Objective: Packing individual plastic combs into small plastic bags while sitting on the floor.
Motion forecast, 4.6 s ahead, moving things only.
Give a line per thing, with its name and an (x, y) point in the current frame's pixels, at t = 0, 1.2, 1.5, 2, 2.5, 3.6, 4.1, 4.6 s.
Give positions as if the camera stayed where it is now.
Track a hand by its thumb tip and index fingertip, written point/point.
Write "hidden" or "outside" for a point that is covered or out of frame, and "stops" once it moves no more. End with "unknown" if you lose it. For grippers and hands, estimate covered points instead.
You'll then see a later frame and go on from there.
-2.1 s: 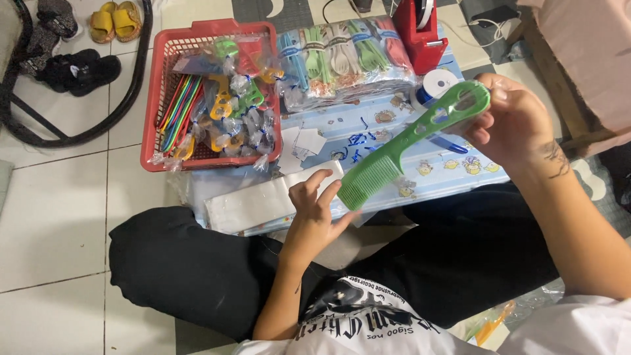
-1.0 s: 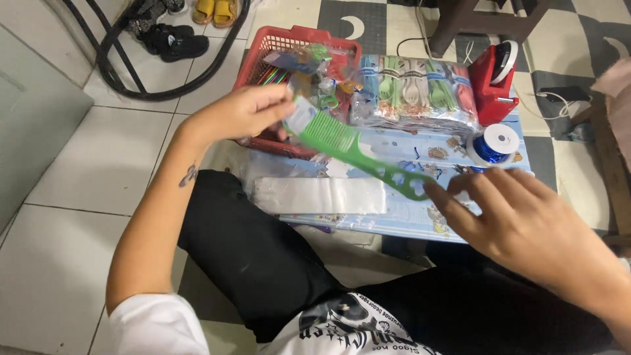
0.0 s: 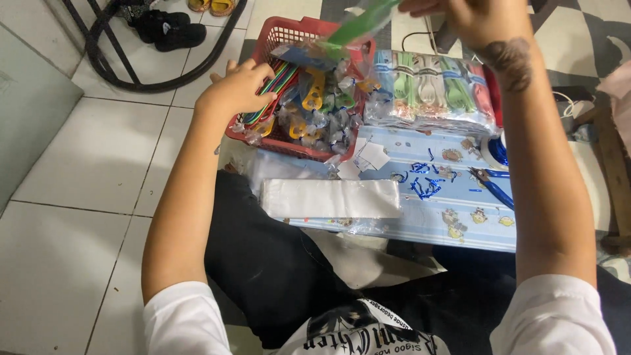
green comb in clear bag: hidden (334, 56) (351, 60) stops
left hand: (273, 94)/(269, 80) (254, 101)/(257, 89) (236, 98)/(259, 86) (241, 99)/(264, 86) (249, 96)/(269, 79) (251, 119)/(252, 123) (229, 191)/(234, 162) (240, 183)/(247, 163)

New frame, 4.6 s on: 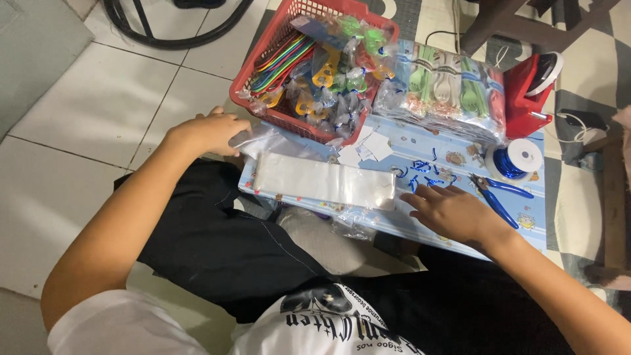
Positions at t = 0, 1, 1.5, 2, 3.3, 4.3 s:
clear plastic bag: (258, 144) (395, 248) (431, 217) (425, 231) (457, 274) (454, 268)
left hand: (238, 151)/(249, 132) (328, 244)/(380, 255) (405, 230)/(432, 239) (412, 228)/(457, 249) (452, 202)/(460, 187) (450, 194)/(456, 176)
right hand: (414, 213)/(408, 199) (441, 223)/(411, 214) (475, 177)/(463, 136) (445, 224)/(436, 218) (461, 212)/(458, 217) (461, 218)/(455, 166)

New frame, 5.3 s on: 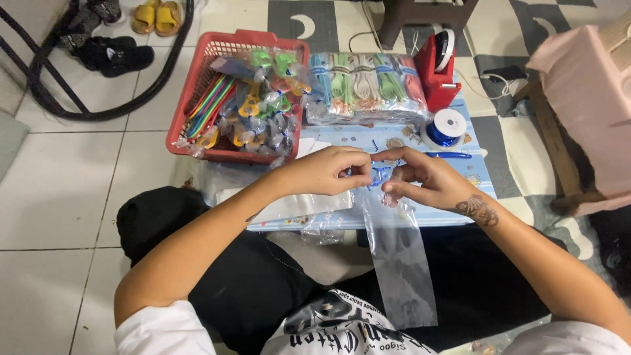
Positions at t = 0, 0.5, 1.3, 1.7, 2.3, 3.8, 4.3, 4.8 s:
clear plastic bag: (398, 254) (378, 233) (372, 210) (378, 250) (356, 251) (345, 233) (336, 216) (342, 209)
red plastic comb: hidden hidden hidden hidden hidden hidden (303, 109) (297, 121)
left hand: (370, 181)/(361, 180) (368, 183)/(356, 181) (372, 190)/(371, 181) (372, 190)/(377, 185) (172, 106)/(171, 101) (207, 102)/(208, 93) (248, 60)/(259, 72) (204, 68)/(230, 67)
right hand: (386, 189)/(374, 159) (382, 191)/(371, 176) (383, 211)/(382, 194) (388, 211)/(388, 204) (393, 218)/(388, 209) (373, 221)/(374, 210) (367, 205)/(364, 191) (378, 186)/(370, 174)

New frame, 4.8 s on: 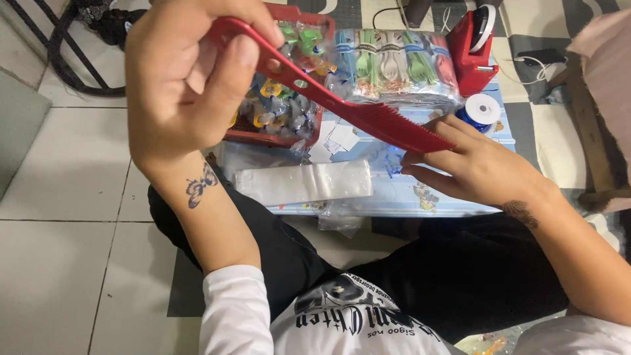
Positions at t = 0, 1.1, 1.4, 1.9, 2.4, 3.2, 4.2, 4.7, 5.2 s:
clear plastic bag: (370, 197) (383, 193) (401, 234) (400, 233) (411, 231) (431, 234) (426, 222) (450, 223) (447, 195)
red plastic comb: (340, 102) (345, 62) (358, 79) (371, 92) (372, 96) (364, 108) (408, 143) (478, 130) (441, 204)
left hand: (243, 37)/(268, 37) (260, 45)/(260, 40) (245, 51)/(257, 50) (274, 60)/(288, 62) (279, 65)/(293, 66) (274, 52)/(294, 59) (349, 77)/(365, 85) (419, 180)/(447, 78) (446, 194)/(469, 182)
right hand: (410, 175)/(403, 162) (442, 174)/(438, 166) (438, 186)/(431, 177) (442, 186)/(434, 180) (447, 188)/(438, 182) (446, 189)/(429, 147) (440, 196)/(422, 157) (491, 157)/(501, 106) (498, 152)/(519, 99)

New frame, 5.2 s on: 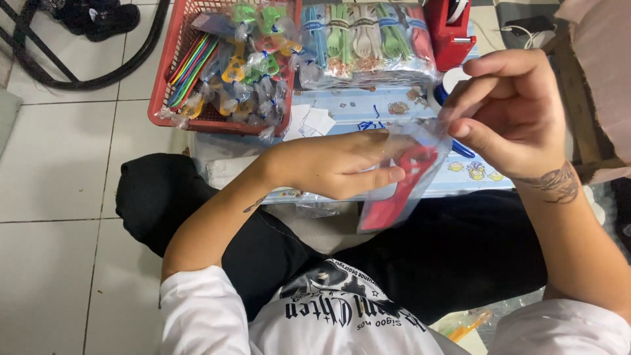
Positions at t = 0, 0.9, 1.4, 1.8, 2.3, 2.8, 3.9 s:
clear plastic bag: (404, 177) (250, 87) (268, 112) (257, 89) (255, 97) (275, 115) (303, 117)
red plastic comb: (398, 187) (246, 83) (273, 118) (263, 95) (255, 104) (274, 124) (306, 125)
small white paper label: hidden hidden hidden (314, 53) (376, 24) (298, 41) (321, 68)
left hand: (399, 178)/(428, 163) (213, 32)/(223, 43) (267, 81)/(286, 88) (243, 62)/(267, 46) (260, 69)/(271, 67) (291, 96)/(290, 100) (317, 90)/(328, 88)
right hand: (455, 129)/(474, 70) (340, 122)/(328, 106) (313, 97)/(320, 109) (329, 68)/(302, 29) (384, 14)/outside (319, 33)/(294, 23) (340, 80)/(324, 41)

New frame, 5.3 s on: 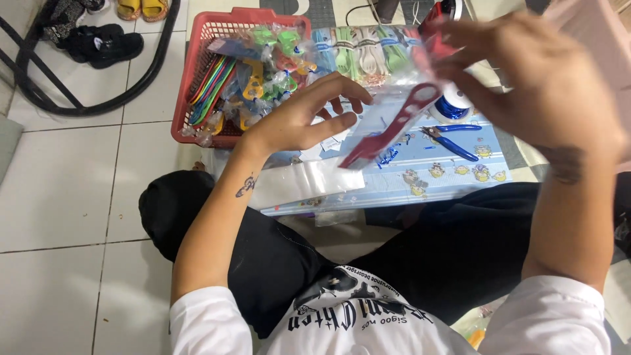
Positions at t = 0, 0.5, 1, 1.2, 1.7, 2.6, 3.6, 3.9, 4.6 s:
clear plastic bag: (392, 120) (364, 139) (357, 148) (351, 147) (370, 142) (377, 169) (350, 176) (352, 174) (349, 171)
red plastic comb: (391, 128) (364, 147) (358, 151) (351, 149) (375, 146) (377, 170) (351, 180) stops
small white paper label: hidden hidden hidden hidden (364, 188) hidden (351, 212) (352, 212) (344, 210)
left hand: (356, 118)/(371, 107) (363, 116)/(365, 120) (364, 119)/(369, 119) (365, 118)/(368, 118) (357, 102)/(360, 82) (365, 140)/(351, 126) (352, 145)/(353, 144) (350, 148)/(358, 144) (349, 145)/(339, 123)
right hand: (443, 67)/(449, 27) (388, 150)/(391, 98) (398, 133)/(403, 103) (392, 122)/(407, 93) (395, 109)/(394, 100) (390, 143)/(408, 132) (361, 152)/(367, 143) stops

